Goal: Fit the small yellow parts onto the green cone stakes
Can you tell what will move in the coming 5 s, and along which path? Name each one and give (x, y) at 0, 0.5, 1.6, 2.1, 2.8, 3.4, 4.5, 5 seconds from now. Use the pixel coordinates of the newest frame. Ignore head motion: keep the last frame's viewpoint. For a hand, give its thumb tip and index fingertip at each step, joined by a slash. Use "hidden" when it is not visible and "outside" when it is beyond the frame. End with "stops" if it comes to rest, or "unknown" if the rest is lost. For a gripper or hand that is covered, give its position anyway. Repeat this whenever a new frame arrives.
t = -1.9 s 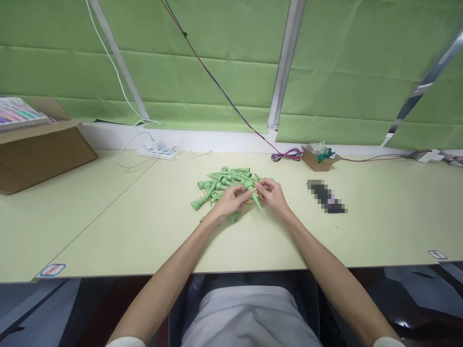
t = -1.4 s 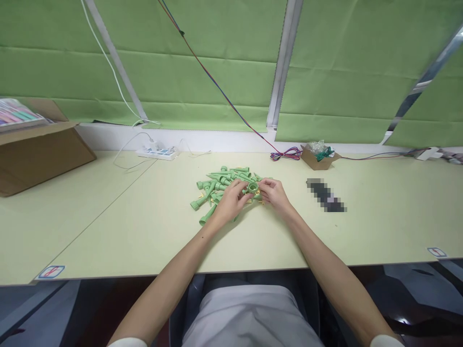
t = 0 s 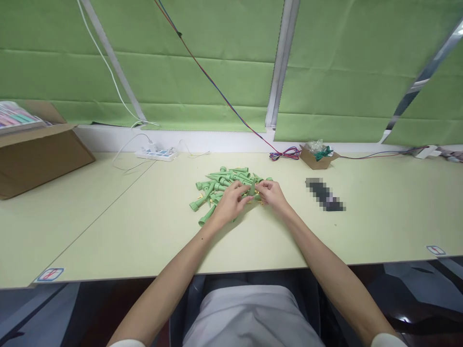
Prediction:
left hand: (252, 196)/(252, 194) (250, 185)/(246, 193) (250, 195)/(254, 187) (248, 179)/(248, 194) (251, 193)/(252, 193) (250, 184)/(248, 195) (246, 192)/(247, 185) (252, 186)/(245, 195)

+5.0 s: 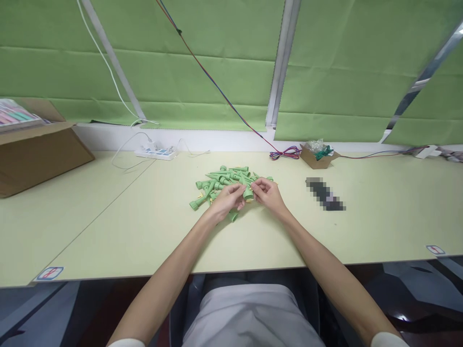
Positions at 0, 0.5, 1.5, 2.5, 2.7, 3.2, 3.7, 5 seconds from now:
green cone stake: (248, 194) (253, 189) (251, 196) (253, 190) (250, 192) (251, 188) (251, 185) (255, 197)

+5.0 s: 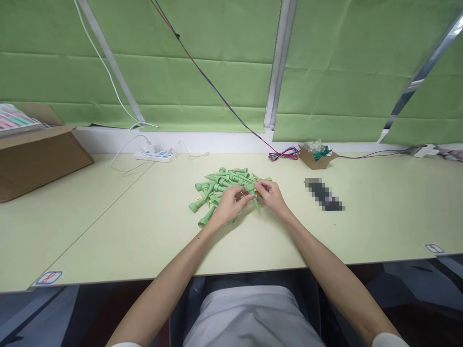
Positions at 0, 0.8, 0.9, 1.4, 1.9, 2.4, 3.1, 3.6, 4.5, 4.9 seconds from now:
green cone stake: (255, 199) (249, 193) (251, 194) (251, 191) (253, 190) (254, 198) (252, 188) (252, 197) (251, 192) (250, 189)
left hand: (254, 195)/(247, 200) (251, 186)/(249, 196) (252, 187)/(248, 197) (250, 195)/(250, 198) (251, 184)/(250, 201) (255, 195)/(247, 201) (249, 184)/(249, 197) (254, 192)/(246, 201) (249, 196)/(251, 197) (249, 193)/(251, 193)

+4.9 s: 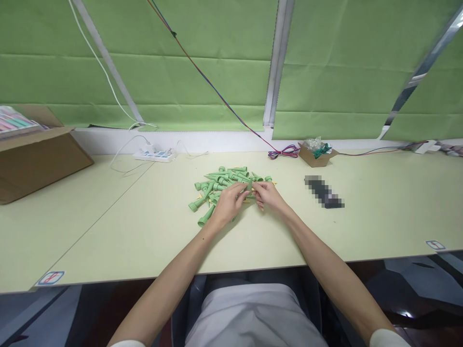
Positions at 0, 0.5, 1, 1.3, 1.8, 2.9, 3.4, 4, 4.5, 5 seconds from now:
green cone stake: (250, 188) (250, 196) (249, 196) (249, 197) (246, 199) (248, 193) (247, 207) stops
left hand: (249, 192)/(251, 192) (251, 190)/(246, 200) (251, 190)/(248, 199) (252, 190)/(249, 198) (250, 187)/(248, 200) (251, 197)/(248, 195) (247, 206)/(248, 204) (227, 182)/(227, 186) (227, 185)/(228, 187) (239, 188)/(239, 191)
right hand: (248, 181)/(257, 194) (250, 184)/(259, 195) (249, 187)/(259, 196) (248, 187)/(258, 196) (240, 194)/(254, 199) (255, 178)/(260, 193) (253, 180)/(262, 193) (267, 179)/(268, 184) (262, 186)/(260, 188) (252, 194)/(250, 192)

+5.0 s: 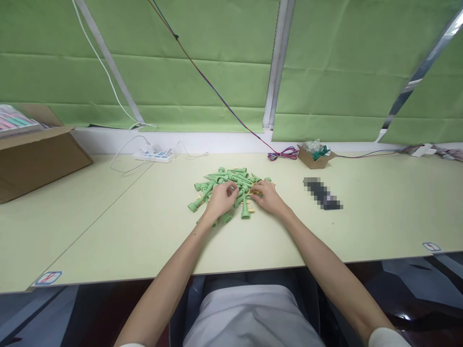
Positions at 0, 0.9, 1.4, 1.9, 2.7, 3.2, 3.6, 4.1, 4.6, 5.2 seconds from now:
green cone stake: (245, 207) (245, 207) (245, 207) (248, 206) (247, 205) (239, 192) stops
left hand: (238, 189)/(239, 192) (243, 186)/(243, 191) (245, 188)/(243, 195) (254, 208)/(253, 206) (255, 211)/(254, 203) (242, 196)/(243, 184) (242, 198)/(245, 184) (245, 199)/(248, 186) stops
right hand: (251, 195)/(249, 194) (251, 187)/(251, 189) (246, 190)/(246, 190) (259, 180)/(259, 182) (257, 181)/(258, 185) (254, 184)/(254, 188) (253, 185)/(253, 188) (250, 187)/(250, 189) (249, 188)/(250, 190) (248, 185)/(254, 198)

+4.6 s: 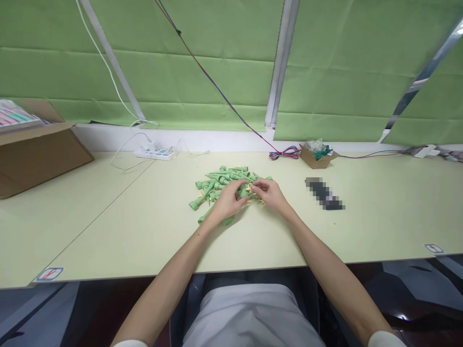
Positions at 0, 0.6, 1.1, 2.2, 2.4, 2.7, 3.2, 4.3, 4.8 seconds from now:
right hand: (251, 187)/(251, 189) (250, 184)/(255, 196) (250, 189)/(250, 189) (249, 187)/(254, 196) (251, 184)/(257, 198) (249, 190)/(250, 189) (250, 186)/(258, 197) (249, 190)/(252, 195) (245, 194)/(253, 199)

